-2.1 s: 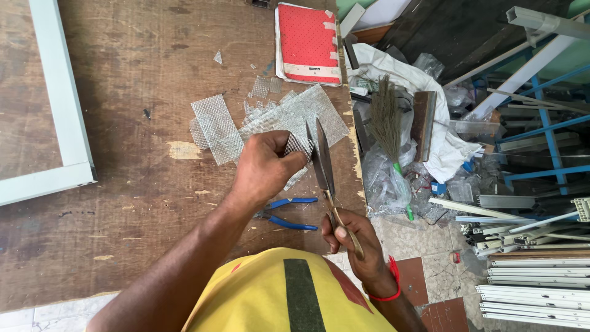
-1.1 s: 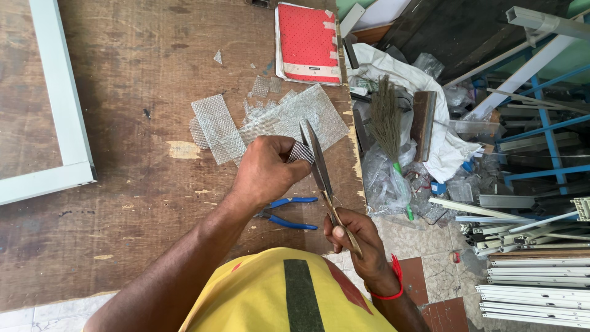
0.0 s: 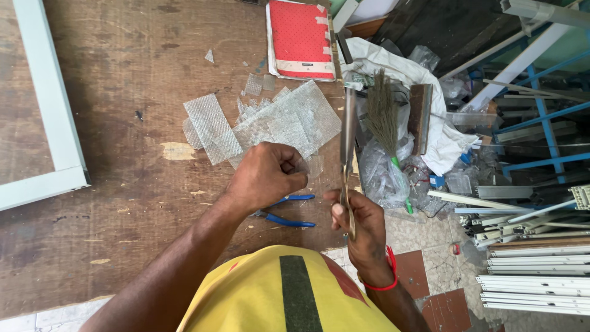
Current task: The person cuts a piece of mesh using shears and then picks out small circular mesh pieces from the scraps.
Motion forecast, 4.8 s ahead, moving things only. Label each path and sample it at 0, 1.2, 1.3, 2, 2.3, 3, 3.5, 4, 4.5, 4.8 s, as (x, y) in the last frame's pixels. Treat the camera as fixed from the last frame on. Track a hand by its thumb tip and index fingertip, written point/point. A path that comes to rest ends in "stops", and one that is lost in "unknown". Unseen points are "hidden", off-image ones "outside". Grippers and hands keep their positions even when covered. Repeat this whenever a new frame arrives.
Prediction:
large metal shears: (346, 171) (327, 187) (325, 188) (324, 186) (329, 186) (326, 185) (324, 185) (332, 186) (324, 186) (323, 186)
small round-cut mesh piece: (308, 167) (300, 154) (301, 156) (304, 158) (308, 157) (298, 153) (297, 154) (299, 145) stops
left hand: (301, 178)/(300, 176) (292, 155)/(294, 161) (296, 158)/(295, 163) (300, 161)/(299, 167) (300, 158)/(300, 165) (303, 154)/(297, 163) (303, 157)/(300, 165) (306, 154)/(297, 162) (306, 155)/(304, 162) (306, 155)/(303, 164)
right hand: (336, 207)/(327, 197) (339, 227)/(324, 232) (338, 228)/(323, 232) (336, 224)/(325, 233) (331, 221)/(330, 234) (337, 224)/(324, 230) (332, 221)/(323, 230) (340, 221)/(324, 228) (333, 223)/(323, 231) (330, 223)/(323, 232)

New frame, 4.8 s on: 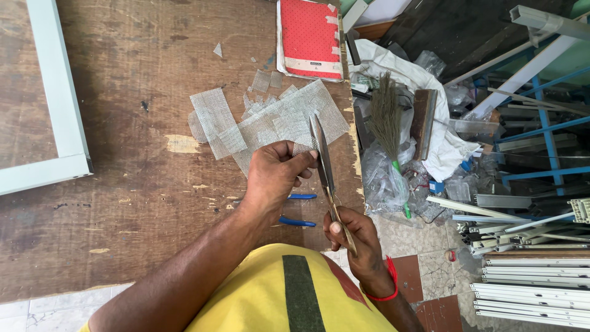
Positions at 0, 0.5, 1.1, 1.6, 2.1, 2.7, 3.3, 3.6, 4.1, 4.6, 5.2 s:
large metal shears: (328, 186) (337, 184) (331, 185) (329, 185) (344, 184) (330, 187) (329, 187) (329, 189) (329, 189) (329, 188) (343, 183)
left hand: (314, 154)/(310, 162) (313, 152)/(310, 159) (311, 151)/(308, 159) (312, 150)/(310, 159) (310, 150)/(309, 152) (309, 146)/(308, 152) (309, 149)/(307, 155) (310, 152)/(308, 160) (311, 156)/(308, 161) (311, 156)/(309, 162) (307, 146)/(307, 144)
right hand: (335, 223)/(327, 232) (335, 219)/(328, 229) (340, 223)/(325, 230) (336, 222)/(326, 232) (351, 216)/(334, 223) (337, 225)/(325, 230) (338, 227)/(327, 232) (342, 228)/(330, 233) (343, 228)/(328, 232) (337, 225)/(333, 237) (351, 219)/(335, 226)

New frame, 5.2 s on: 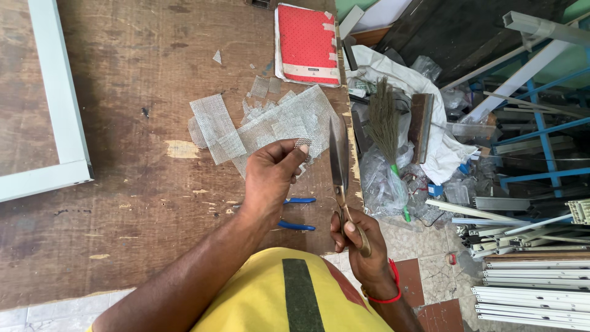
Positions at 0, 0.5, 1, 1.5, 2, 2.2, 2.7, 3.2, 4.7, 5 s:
large metal shears: (341, 187) (337, 189) (343, 188) (341, 194) (352, 193) (352, 193) (363, 189) (361, 189) (354, 179) (355, 178)
small round-cut mesh piece: (304, 145) (308, 145) (256, 151) (187, 125) (197, 122) stops
square wire mesh piece: (290, 131) (290, 131) (290, 131) (290, 131) (290, 131) (290, 131) (290, 131) (292, 113) (332, 145) (333, 145)
left hand: (305, 151)/(306, 149) (305, 150)/(303, 150) (256, 156)/(252, 151) (187, 127)/(181, 125) (285, 183)/(277, 153) (297, 191)/(287, 164) (295, 164)/(296, 123) (263, 116)/(294, 105) (343, 156)/(327, 138) (344, 159)/(321, 137)
right hand: (350, 223)/(334, 230) (347, 225)/(331, 231) (352, 224)/(336, 231) (350, 226)/(335, 233) (360, 224)/(342, 230) (361, 226)/(342, 232) (371, 225)/(351, 230) (368, 226)/(347, 229) (355, 213)/(330, 215) (353, 209)/(332, 215)

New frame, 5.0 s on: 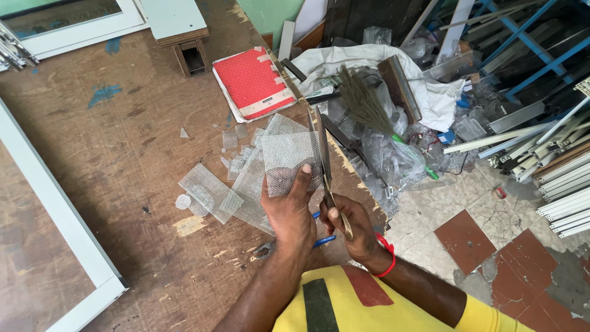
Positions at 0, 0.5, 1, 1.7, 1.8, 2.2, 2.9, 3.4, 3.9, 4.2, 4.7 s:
large metal shears: (325, 180) (327, 182) (331, 183) (338, 186) (340, 186) (336, 184) (335, 185) (337, 185) (336, 185) (337, 184) (378, 158)
left hand: (305, 170)/(282, 160) (304, 172)/(290, 162) (303, 175)/(290, 164) (298, 174)/(280, 159) (297, 174)/(278, 160) (297, 177)/(283, 164) (298, 178)/(285, 171) (295, 176)/(283, 168) (296, 177)/(283, 172) (297, 178)/(285, 169) (290, 181)/(282, 174)
right hand: (334, 208)/(325, 220) (337, 212)/(334, 226) (343, 216)/(344, 229) (358, 220)/(352, 229) (362, 217)/(353, 227) (353, 215)/(350, 224) (351, 215)/(350, 226) (356, 216)/(350, 225) (351, 213)/(353, 226) (351, 214)/(351, 228) (397, 173)/(368, 190)

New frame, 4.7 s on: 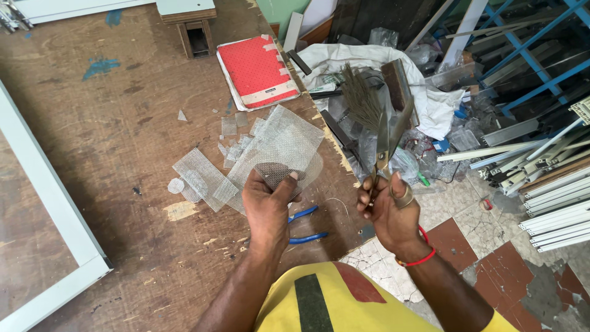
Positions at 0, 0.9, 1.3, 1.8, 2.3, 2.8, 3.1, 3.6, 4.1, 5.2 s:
large metal shears: (383, 159) (329, 189) (328, 190) (328, 189) (340, 185) (359, 156) (354, 150) (329, 191) (331, 191) (333, 189)
square wire mesh piece: (287, 162) (289, 165) (289, 166) (291, 167) (292, 166) (314, 173) (309, 170) (281, 161) (282, 168) (285, 167)
left hand: (294, 176)/(286, 168) (299, 176)/(297, 167) (298, 175)/(295, 167) (301, 175)/(294, 167) (299, 176)/(296, 170) (311, 184)/(309, 182) (319, 186)/(318, 182) (292, 174)/(292, 172) (292, 183)/(289, 197) (298, 183)/(301, 186)
right hand: (402, 175)/(370, 191) (339, 223)/(331, 233) (339, 222)/(331, 234) (336, 222)/(329, 235) (350, 215)/(332, 225) (345, 190)/(344, 197) (336, 190)/(332, 192) (348, 228)/(332, 235) (351, 226)/(335, 234) (347, 223)/(342, 233)

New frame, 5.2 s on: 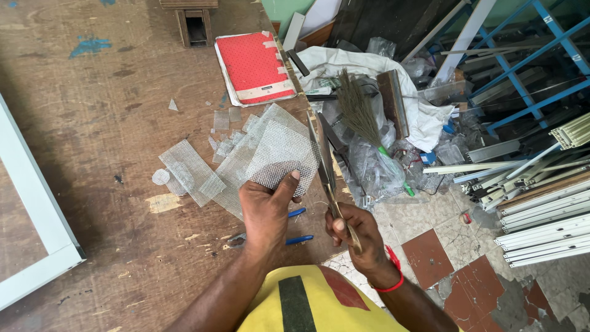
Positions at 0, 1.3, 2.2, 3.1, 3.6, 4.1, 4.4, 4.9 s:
large metal shears: (328, 186) (338, 185) (341, 181) (336, 183) (334, 182) (331, 183) (334, 183) (338, 187)
square wire mesh piece: (283, 160) (281, 152) (291, 159) (300, 164) (300, 164) (295, 163) (292, 162) (283, 160)
left hand: (295, 177)/(297, 181) (286, 166)/(288, 160) (290, 174)/(286, 170) (299, 174)/(292, 167) (300, 175)/(292, 169) (294, 174)/(287, 167) (292, 172)/(285, 165) (285, 170)/(278, 163)
right hand: (339, 222)/(332, 231) (354, 222)/(330, 225) (355, 214)/(333, 220) (348, 218)/(329, 226) (343, 218)/(329, 227) (341, 218)/(337, 233) (345, 221)/(341, 234) (352, 222)/(351, 232)

